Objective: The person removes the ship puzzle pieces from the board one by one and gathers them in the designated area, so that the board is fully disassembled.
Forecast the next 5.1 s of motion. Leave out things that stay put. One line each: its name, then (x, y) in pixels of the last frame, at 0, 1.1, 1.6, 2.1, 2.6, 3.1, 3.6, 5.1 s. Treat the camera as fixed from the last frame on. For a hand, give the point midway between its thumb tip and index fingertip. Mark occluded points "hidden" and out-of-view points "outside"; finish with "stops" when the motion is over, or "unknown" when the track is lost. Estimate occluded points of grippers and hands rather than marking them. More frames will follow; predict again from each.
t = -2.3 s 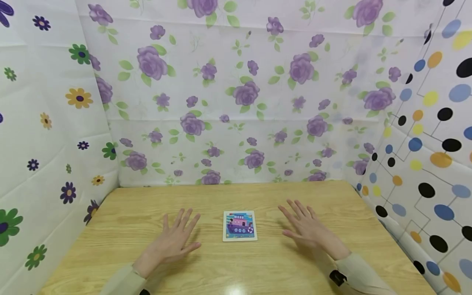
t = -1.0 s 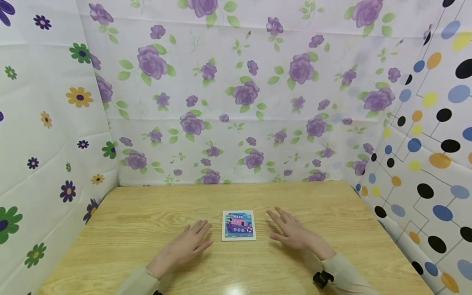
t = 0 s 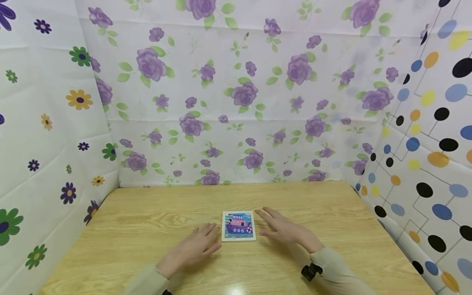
left hand: (218, 232) (232, 235) (238, 237) (243, 239) (243, 241) unknown
right hand: (255, 218) (243, 213) (233, 213) (229, 212) stops

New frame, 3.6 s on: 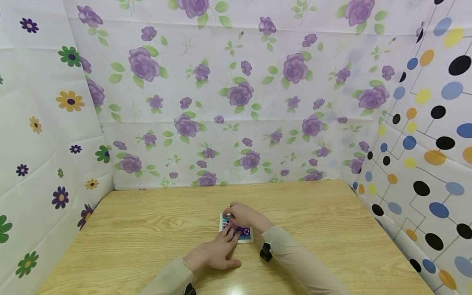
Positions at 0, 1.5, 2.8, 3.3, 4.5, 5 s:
teal and white striped puzzle piece: (226, 220) (226, 220) (226, 220) (225, 219) (232, 207) (236, 207)
right hand: (224, 215) (223, 213) (223, 214) (222, 215) (229, 206) (234, 204)

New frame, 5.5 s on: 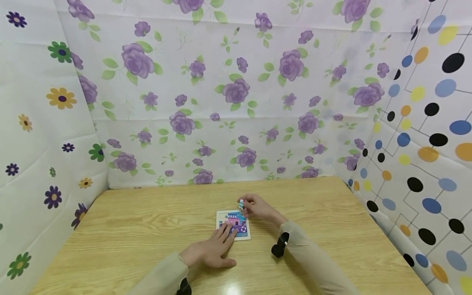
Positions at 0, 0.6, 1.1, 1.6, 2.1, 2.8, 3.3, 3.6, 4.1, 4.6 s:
teal and white striped puzzle piece: (241, 205) (249, 208) (255, 208) (259, 208) (261, 210) stops
right hand: (238, 200) (245, 202) (252, 203) (255, 202) (257, 205) (259, 206) (260, 208) (262, 208) (262, 207) (261, 201)

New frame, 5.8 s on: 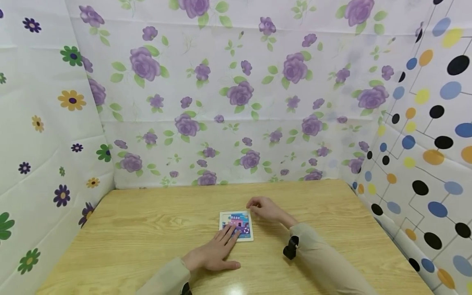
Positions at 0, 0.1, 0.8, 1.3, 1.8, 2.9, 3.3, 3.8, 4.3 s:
blue puzzle piece with ship windows: (235, 217) (235, 217) (235, 217) (235, 217) (234, 218) (237, 209) (241, 206) (246, 209) (253, 209)
right hand: (245, 206) (244, 206) (235, 208) (230, 213) (228, 217) (232, 206) (237, 204) (242, 207) (250, 205)

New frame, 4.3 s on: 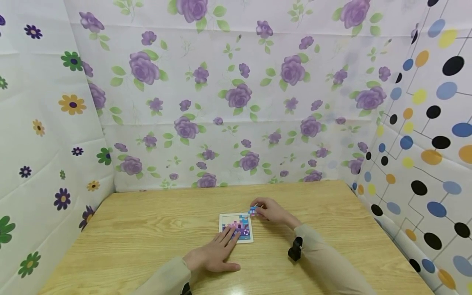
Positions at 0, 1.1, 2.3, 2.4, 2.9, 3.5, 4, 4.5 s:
blue puzzle piece with ship windows: (253, 211) (267, 207) (279, 211) (279, 212) (281, 212) stops
right hand: (250, 206) (264, 202) (275, 208) (275, 208) (277, 208) (278, 208) (278, 205) (272, 199)

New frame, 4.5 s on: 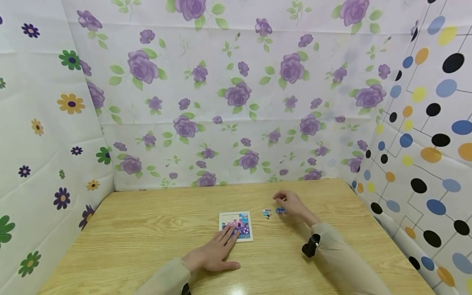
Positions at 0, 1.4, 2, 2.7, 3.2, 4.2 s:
right hand: (272, 198) (251, 200) (244, 206) (239, 213) (236, 217) (238, 219)

